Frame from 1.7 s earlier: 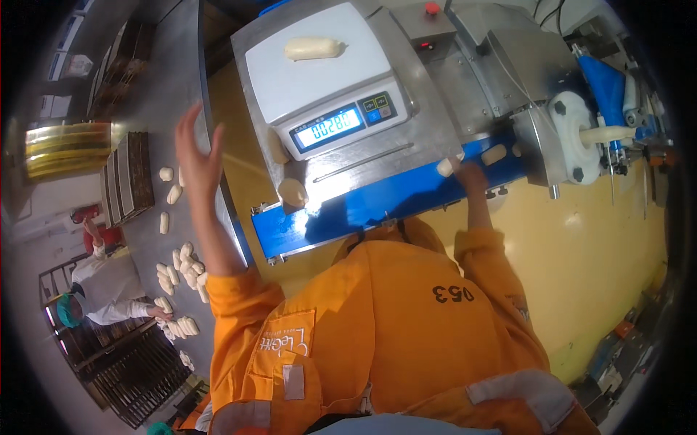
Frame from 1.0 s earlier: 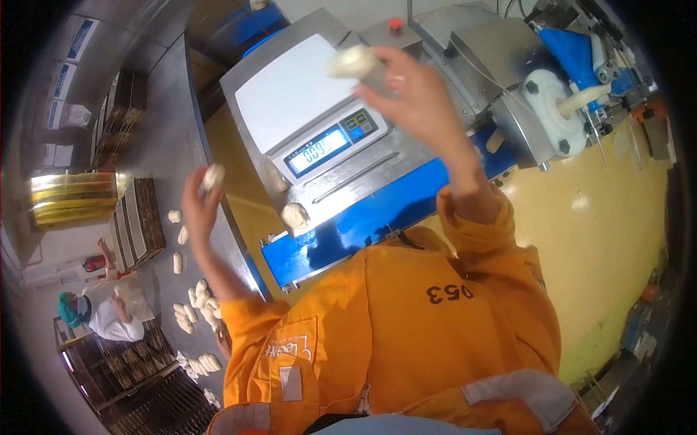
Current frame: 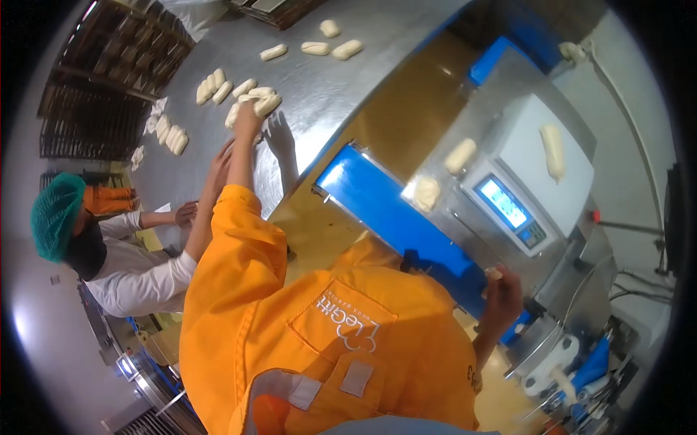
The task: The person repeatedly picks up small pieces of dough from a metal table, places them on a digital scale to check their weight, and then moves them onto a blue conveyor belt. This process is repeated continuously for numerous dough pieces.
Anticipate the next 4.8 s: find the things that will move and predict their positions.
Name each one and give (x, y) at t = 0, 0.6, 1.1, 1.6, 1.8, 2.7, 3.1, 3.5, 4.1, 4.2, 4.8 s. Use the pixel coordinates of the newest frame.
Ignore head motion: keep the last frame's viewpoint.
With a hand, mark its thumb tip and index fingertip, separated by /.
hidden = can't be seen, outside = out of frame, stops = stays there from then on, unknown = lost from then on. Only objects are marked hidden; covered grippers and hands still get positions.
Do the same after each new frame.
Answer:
oblong dough piece: (251, 107) (255, 128) hidden hidden hidden hidden hidden hidden hidden hidden hidden
oblong dough piece: (493, 274) (297, 50) hidden hidden hidden hidden hidden hidden hidden hidden hidden
oblong dough piece: hidden hidden (482, 275) (478, 298) (476, 307) (543, 135) (489, 109) (288, 100) (418, 183) (426, 186) (444, 190)
oblong dough piece: hidden hidden (500, 295) (500, 295) (500, 295) (464, 273) (496, 320) (554, 150) stops
left hand: (258, 108)/(255, 97) (223, 118)/(252, 93) (230, 147)/(225, 148) (371, 67)/(367, 38) (536, 144)/(563, 151) (484, 89)/(477, 52) (500, 120)/(506, 101) (293, 101)/(300, 89) (430, 181)/(431, 178) (436, 182)/(435, 177) (443, 179)/(445, 152)
right hand: (491, 276)/(497, 270) (379, 90)/(386, 71) (370, 233)/(367, 235) (467, 263)/(480, 272) (480, 310)/(478, 302) (472, 268)/(484, 277) (498, 319)/(506, 315) (529, 223)/(551, 218) (426, 244)/(426, 238) (427, 276)/(426, 271) (470, 214)/(487, 195)

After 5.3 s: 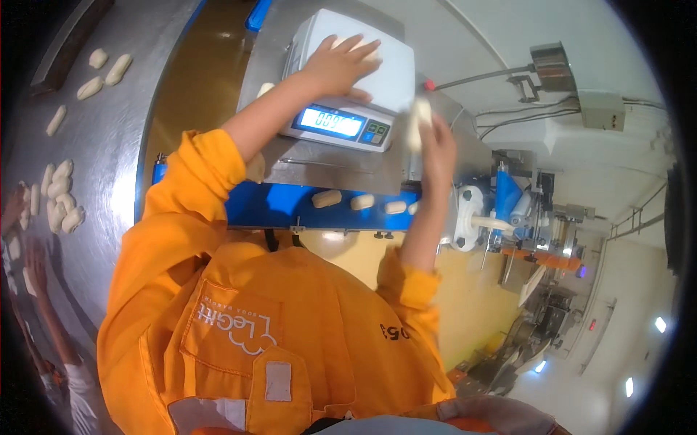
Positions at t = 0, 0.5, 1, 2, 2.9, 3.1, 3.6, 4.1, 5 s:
oblong dough piece: (365, 51) (347, 52) (306, 32) hidden hidden hidden hidden hidden hidden
oblong dough piece: (418, 123) (372, 261) (392, 82) (278, 51) hidden hidden hidden hidden hidden
oblong dough piece: (327, 198) (327, 198) (327, 198) (422, 72) (367, 50) (282, 13) (84, 185) (222, 154) (261, 153)
oblong dough piece: (363, 201) (363, 201) (363, 201) (363, 201) (419, 185) (468, 132) (448, 82) (390, 80) (390, 80)
right hand: (419, 128)/(423, 116) (380, 260)/(374, 254) (407, 119)/(429, 105) (385, 136)/(407, 125) (407, 189)/(430, 163) (454, 134)/(472, 120) (453, 83)/(466, 74) (260, 176)/(266, 165) (271, 164)/(274, 145)

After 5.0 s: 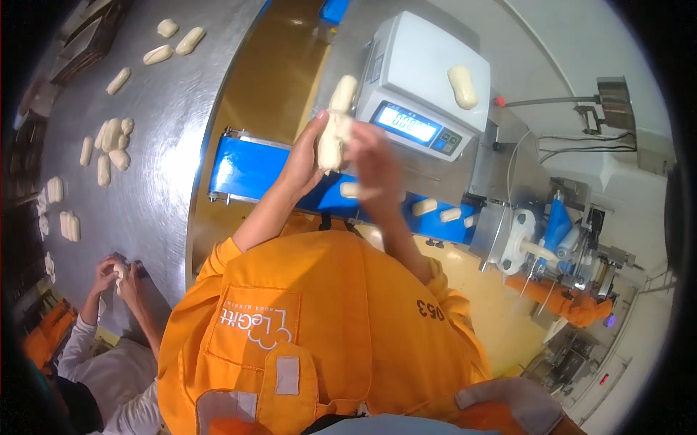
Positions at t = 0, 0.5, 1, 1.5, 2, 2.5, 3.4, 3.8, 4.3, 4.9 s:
oblong dough piece: (332, 141) (444, 44) (430, 58) (431, 59) hidden hidden hidden hidden hidden hidden
oblong dough piece: (463, 87) (457, 81) (375, 231) (424, 174) (455, 74) (473, 77) (472, 173) stops
oblong dough piece: (351, 190) (351, 190) (351, 190) (351, 190) (351, 190) (351, 190) (360, 28) (455, 69) (247, 95) (101, 175)
oblong dough piece: (404, 191) (404, 191) (404, 191) (404, 191) (404, 191) (404, 191) (438, 231) (449, 245) (511, 220) (459, 92)
left hand: (326, 113)/(346, 117) (462, 74)/(434, 33) (281, 67)/(273, 42) (412, 76)/(421, 51) (145, 131)/(141, 104) (241, 171)/(233, 149) (369, 51)/(375, 23) (386, 15)/outside (447, 69)/(462, 63) (100, 182)/(92, 162)
right hand: (344, 154)/(348, 136) (457, 84)/(476, 72) (368, 239)/(366, 215) (418, 182)/(431, 152) (309, 209)/(304, 201) (468, 82)/(484, 71) (296, 181)/(294, 173) (438, 246)/(450, 233) (514, 214)/(532, 199) (332, 178)/(334, 164)

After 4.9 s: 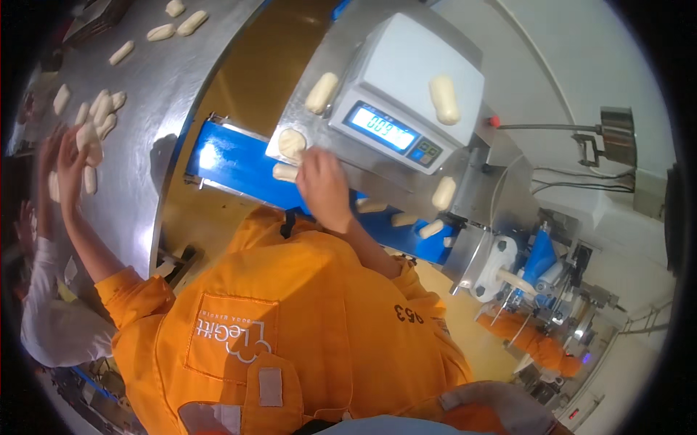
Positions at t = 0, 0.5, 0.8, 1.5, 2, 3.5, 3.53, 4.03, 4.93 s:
oblong dough piece: (443, 99) (443, 99) (392, 90) (255, 88) (210, 157) (442, 185) (420, 182) (303, 205) hidden
round dough lump: (291, 144) (291, 144) (291, 144) (291, 144) hidden (480, 228) (487, 217) (318, 160) (323, 128)
left hand: (85, 146)/(81, 125) (270, 89)/(269, 51) (453, 119)/(479, 123) (253, 43)/(283, 41) (225, 134)/(224, 126) (445, 187)/(455, 169) (434, 188)/(443, 168) (328, 169)/(325, 160) (304, 135)/(309, 113)
right hand: (301, 174)/(304, 160) (277, 203)/(267, 187) (264, 172)/(261, 157) (439, 201)/(451, 192) (292, 157)/(289, 138) (486, 236)/(501, 223) (493, 226)/(508, 212) (335, 185)/(342, 164) (401, 196)/(409, 187)

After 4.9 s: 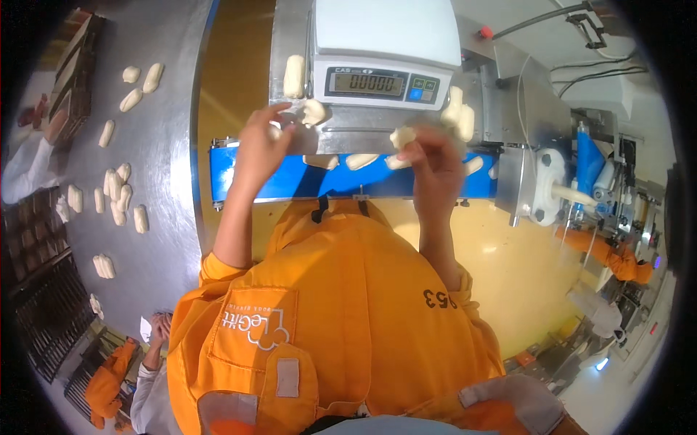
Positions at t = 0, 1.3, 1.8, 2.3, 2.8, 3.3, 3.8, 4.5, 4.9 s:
oblong dough piece: hidden (380, 5) (293, 46) (200, 123) (231, 106) (227, 129) (138, 242) hidden hidden
oblong dough piece: hidden (388, 193) (461, 18) (431, 22) (431, 22) (435, 18) (136, 145) (152, 172) (152, 172)
oblong dough piece: hidden hidden hidden hidden hidden (286, 155) (286, 155) (211, 133) (401, 6)
oblong dough piece: hidden hidden hidden hidden hidden (328, 160) (350, 173) (380, 191) (407, 194)
left hand: (293, 125)/(289, 103) (327, 73)/(336, 44) outside (197, 97)/(176, 71) (206, 85)/(213, 56) (198, 104)/(214, 92) (117, 238)/(122, 238) (199, 141)/(203, 126) (358, 1)/outside
right hand: (407, 147)/(412, 135) (407, 198)/(395, 180) (468, 18)/outside (414, 89)/(416, 82) (493, 110)/(505, 102) (433, 25)/(450, 12) (230, 157)/(216, 132) (375, 195)/(372, 185) (396, 190)/(390, 181)

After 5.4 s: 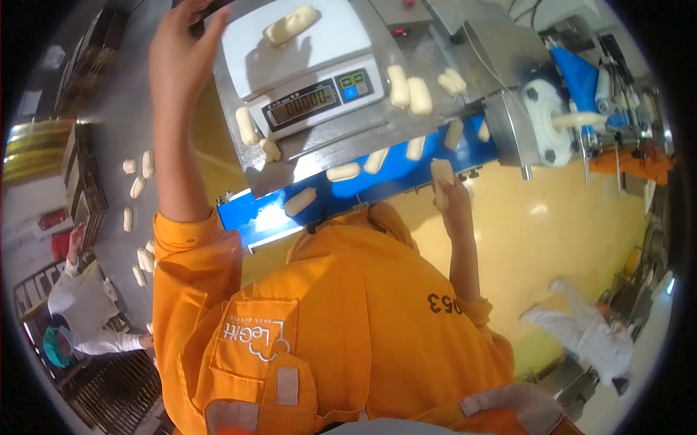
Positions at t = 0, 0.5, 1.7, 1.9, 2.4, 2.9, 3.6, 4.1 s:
oblong dough piece: (442, 179) (417, 108) (251, 16) (219, 68) (170, 242) (183, 237) (182, 253) (173, 305)
oblong dough piece: (300, 201) (300, 201) (357, 190) (350, 106) (261, 43) stops
left hand: (228, 9)/outside (277, 42)/(279, 21) (288, 28)/(275, 9) (224, 56)/(228, 40) (161, 231)/(181, 183) (190, 229)/(200, 189) (189, 250)/(188, 221) (195, 264)/(167, 271)
right hand: (442, 182)/(436, 175) (426, 117)/(423, 101) (354, 195)/(348, 165) (354, 108)/(350, 70) (216, 227)/(205, 211) (226, 227)/(211, 209) (254, 210)/(255, 211) (254, 221)/(251, 216)

